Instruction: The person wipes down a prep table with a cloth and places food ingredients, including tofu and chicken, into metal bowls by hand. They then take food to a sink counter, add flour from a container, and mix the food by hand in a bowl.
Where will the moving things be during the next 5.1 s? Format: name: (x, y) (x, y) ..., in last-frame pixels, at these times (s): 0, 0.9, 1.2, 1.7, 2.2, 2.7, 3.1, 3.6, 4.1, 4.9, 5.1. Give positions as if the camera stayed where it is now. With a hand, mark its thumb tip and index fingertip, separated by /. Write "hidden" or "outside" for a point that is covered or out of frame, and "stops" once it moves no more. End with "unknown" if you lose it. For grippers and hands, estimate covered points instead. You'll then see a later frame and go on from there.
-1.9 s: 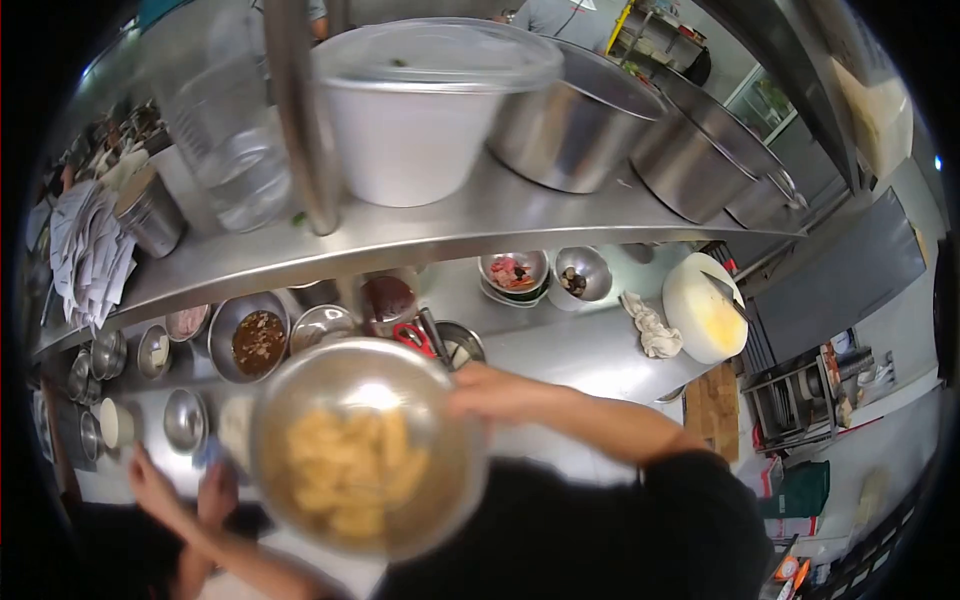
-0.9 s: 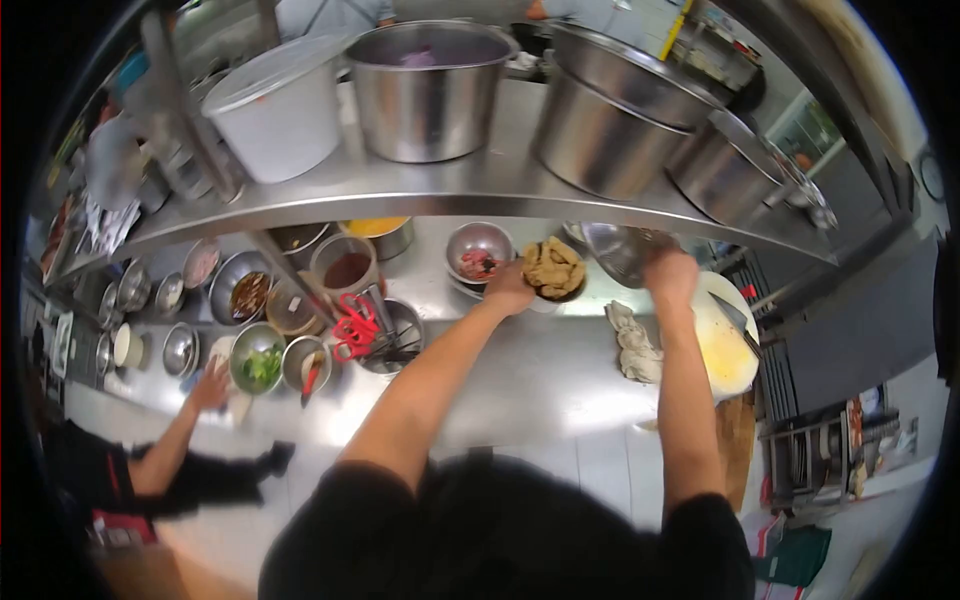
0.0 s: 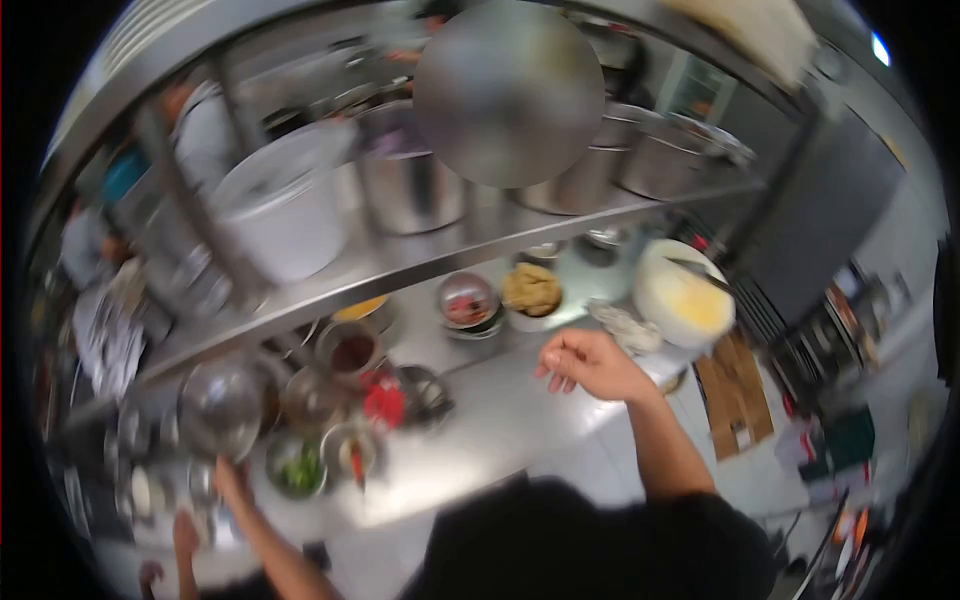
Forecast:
roasted half chicken: hidden hidden hidden (768, 48) (765, 40) (788, 150) (785, 267) (498, 485) (247, 523) (196, 415) (203, 410)
small steel bowl: (603, 240) (603, 240) (603, 240) (603, 240) (603, 240) (607, 245) (622, 290) (482, 487) (241, 515) (203, 404) (208, 400)
left hand: (220, 450)/(227, 447) (500, 455)/(490, 461) (527, 523)/(520, 528) (519, 523)/(514, 527) (577, 476)/(561, 472) (608, 230)/(597, 236) (617, 289)/(613, 298) (464, 527)/(461, 528) outside outside outside
right hand: (553, 354)/(547, 361) (767, 52)/(766, 43) (767, 67)/(756, 60) (769, 57)/(768, 56) (775, 45)/(774, 49) (893, 153)/(889, 147) (811, 279)/(794, 268) (543, 450)/(533, 435) (264, 516)/(267, 521) (200, 430)/(207, 430) (210, 427)/(216, 427)

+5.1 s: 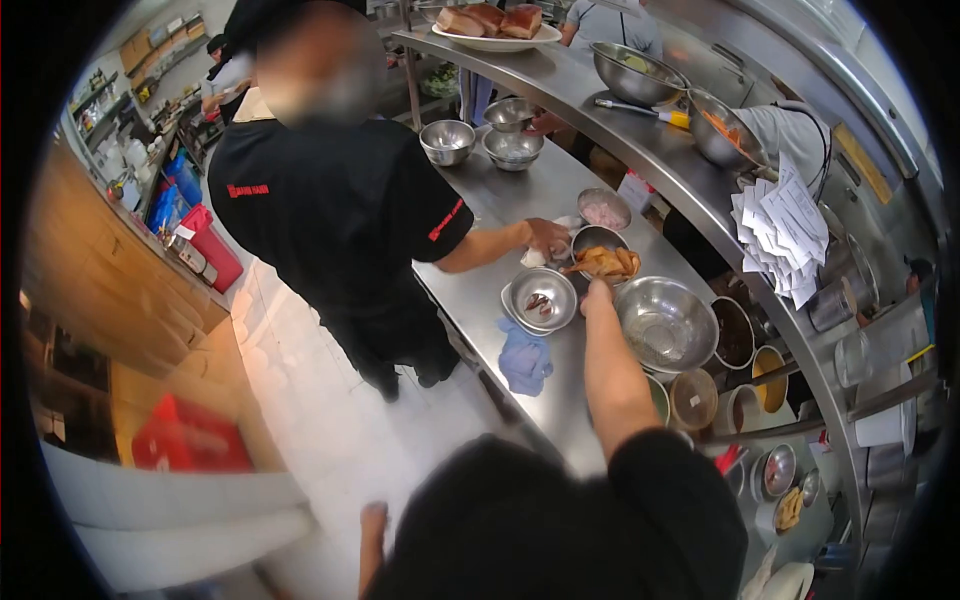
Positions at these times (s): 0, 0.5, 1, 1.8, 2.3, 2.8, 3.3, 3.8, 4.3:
steel mixing bowl: (511, 114) (511, 114) (443, 133) (477, 151) (403, 496) outside outside hidden hidden
left hand: (384, 503)/(384, 502) (374, 530)/(374, 528) (361, 484)/(365, 488) (364, 501)/(365, 503) outside outside outside unknown
right hand: (597, 280)/(593, 282) (520, 173)/(526, 165) (441, 149)/(443, 147) (503, 143)/(496, 140) (365, 470)/(378, 471) outside/(378, 594) outside unknown

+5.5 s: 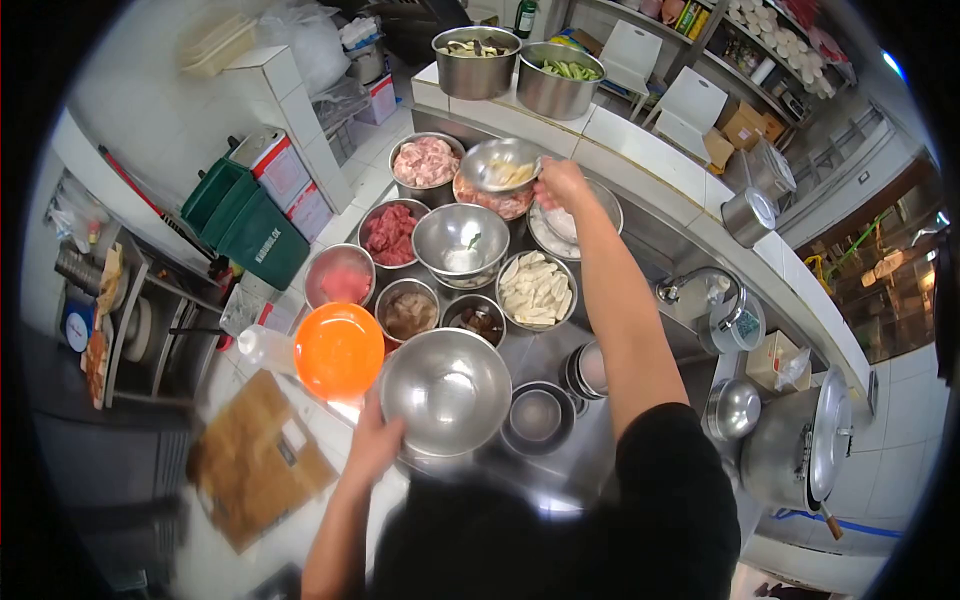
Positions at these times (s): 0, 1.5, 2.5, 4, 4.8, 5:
steel mixing bowl: (446, 391) (377, 336) (316, 367) (413, 498) (484, 481) (484, 481)
white raw fish pieces: (561, 225) (384, 342) (324, 370) (402, 514) (454, 499) (447, 503)
left hand: (397, 423)/(394, 384) (346, 367)/(337, 342) (351, 520)/(352, 522) (379, 504)/(387, 501) (287, 370)/(246, 343) (285, 366)/(261, 346)
right hand: (539, 163)/(538, 178) (555, 230)/(557, 212) (321, 370)/(313, 356) (404, 421)/(407, 400) (462, 496)/(469, 463) (468, 512)/(460, 473)

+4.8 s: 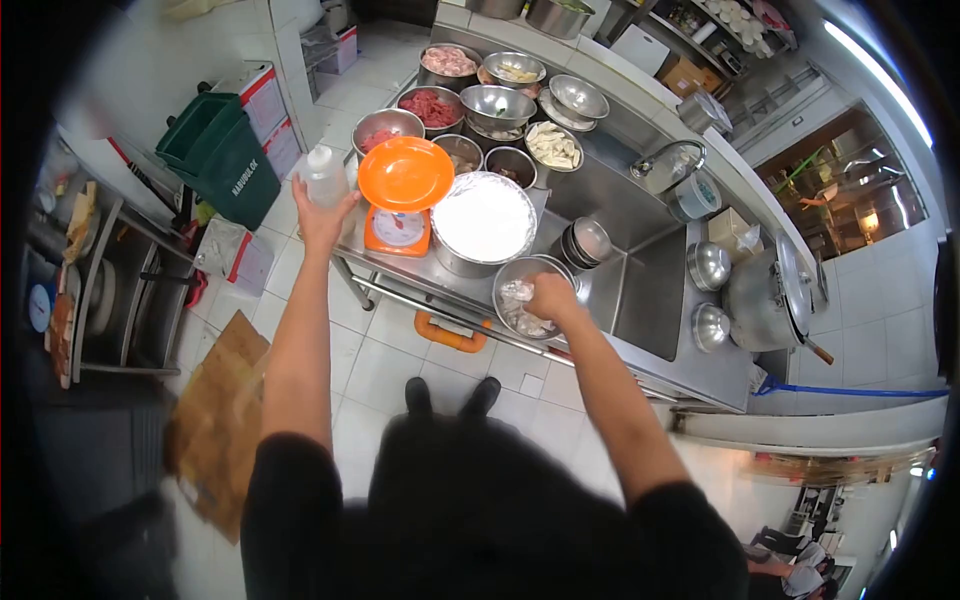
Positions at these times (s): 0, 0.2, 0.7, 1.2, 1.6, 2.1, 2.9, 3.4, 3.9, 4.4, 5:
steel mixing bowl: (534, 297) (534, 297) (534, 297) (534, 297) (534, 297) (534, 297) (534, 297) (534, 297) (568, 292) (651, 419) (684, 572)
white raw fish pieces: (523, 306) (523, 303) (532, 304) (531, 301) (531, 301) (543, 301) (528, 295) (537, 297) (568, 285) (681, 433) (701, 574)
translucent squeeze bottle: (321, 180) (324, 173) (426, 291) (435, 296) (428, 313) (453, 296) (348, 210) (337, 179) (337, 179) hidden hidden
left hand: (349, 193)/(299, 176) (349, 187)/(319, 175) (460, 300)/(468, 285) (466, 305)/(469, 285) (448, 322)/(452, 296) (486, 303)/(489, 287) (367, 240)/(336, 197) (377, 243)/(354, 238) (546, 300)/(544, 307) (638, 411)/(636, 412) (689, 563)/(686, 560)
right hand: (524, 312)/(524, 281) (535, 324)/(522, 284) (549, 304)/(538, 290) (550, 250)/(545, 233) (482, 238)/(472, 232) (561, 286)/(554, 272) (532, 313)/(532, 280) (548, 304)/(534, 269) (552, 308)/(560, 278) (654, 429)/(665, 413) (689, 569)/(696, 560)

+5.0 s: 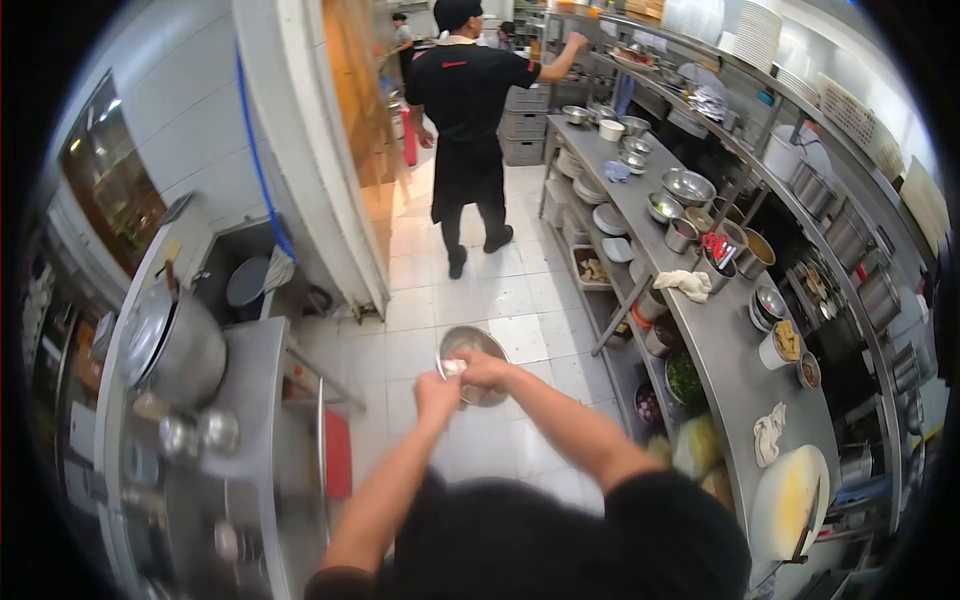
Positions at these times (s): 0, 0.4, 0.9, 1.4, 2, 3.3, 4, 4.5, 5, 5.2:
steel mixing bowl: (473, 366) (524, 296) (550, 227) (574, 195) (600, 188) (644, 152) (649, 158) (648, 158) (664, 171) (667, 177)
white raw fish pieces: (456, 367) (512, 295) (544, 218) (569, 193) (595, 189) (643, 155) (652, 167) (643, 158) (662, 174) (666, 180)
left hand: (450, 381)/(450, 381) (501, 303)/(502, 306) (531, 224)/(530, 230) (555, 189)/(558, 194) (590, 178)/(590, 184) (630, 135)/(630, 141) (634, 138)/(631, 142) (636, 138)/(637, 142) (654, 153)/(655, 157) (652, 162)/(648, 164)
right hand: (456, 386)/(447, 361) (516, 297)/(510, 285) (529, 213)/(536, 215) (556, 196)/(556, 195) (598, 184)/(597, 174) (629, 140)/(628, 137) (638, 145)/(646, 146) (644, 139)/(645, 141) (665, 134)/(664, 135) (658, 148)/(658, 150)

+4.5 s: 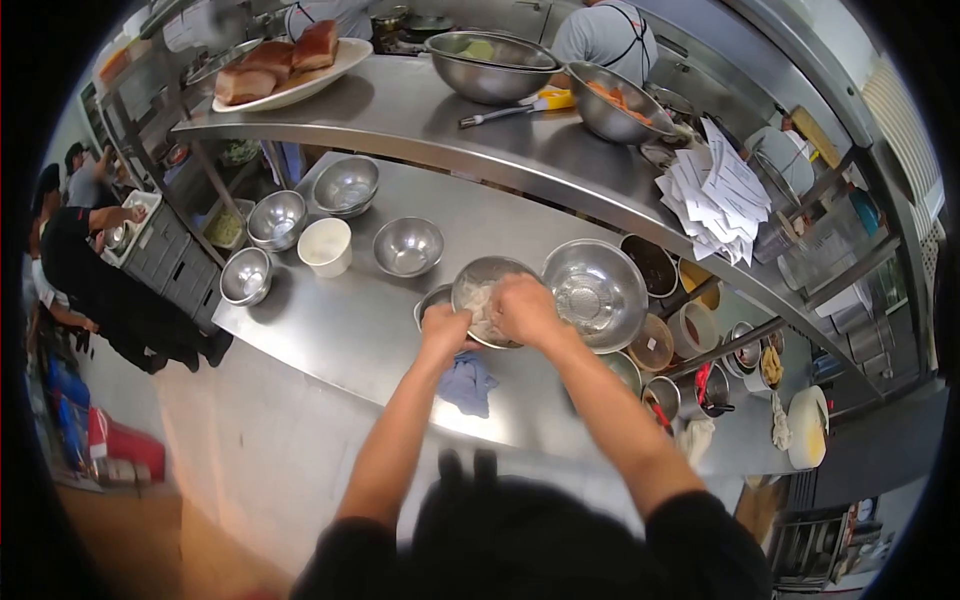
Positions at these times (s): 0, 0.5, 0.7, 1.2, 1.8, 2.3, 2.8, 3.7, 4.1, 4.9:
steel mixing bowl: (497, 301) (495, 257) (500, 255) (510, 249) stops
white raw fish pieces: (485, 307) (494, 263) (500, 260) (508, 253) stops
block of cooked pork belly: (245, 84) (245, 84) (245, 84) (228, 82) (226, 98) (408, 237) (444, 255) stops
red-handled basting brush: (658, 412) (658, 412) (658, 412) (658, 412) (658, 412) (658, 412) (658, 412) (655, 407) (672, 393) (426, 252)
left hand: (468, 312)/(474, 314) (483, 264)/(485, 266) (482, 275)/(480, 288) (244, 80)/(221, 56) (232, 108)/(194, 90) (417, 245)/(409, 225) (429, 248)/(422, 235) (657, 410)/(653, 403) (664, 394)/(664, 388) (423, 246)/(421, 245)
right hand: (501, 313)/(498, 305) (595, 312)/(585, 306) (591, 354)/(584, 346) (556, 372)/(541, 365) (559, 409)/(549, 400) (620, 457)/(607, 440) (646, 522)/(638, 510) (670, 573)/(665, 562) (663, 564)/(657, 554) (638, 513)/(628, 502)

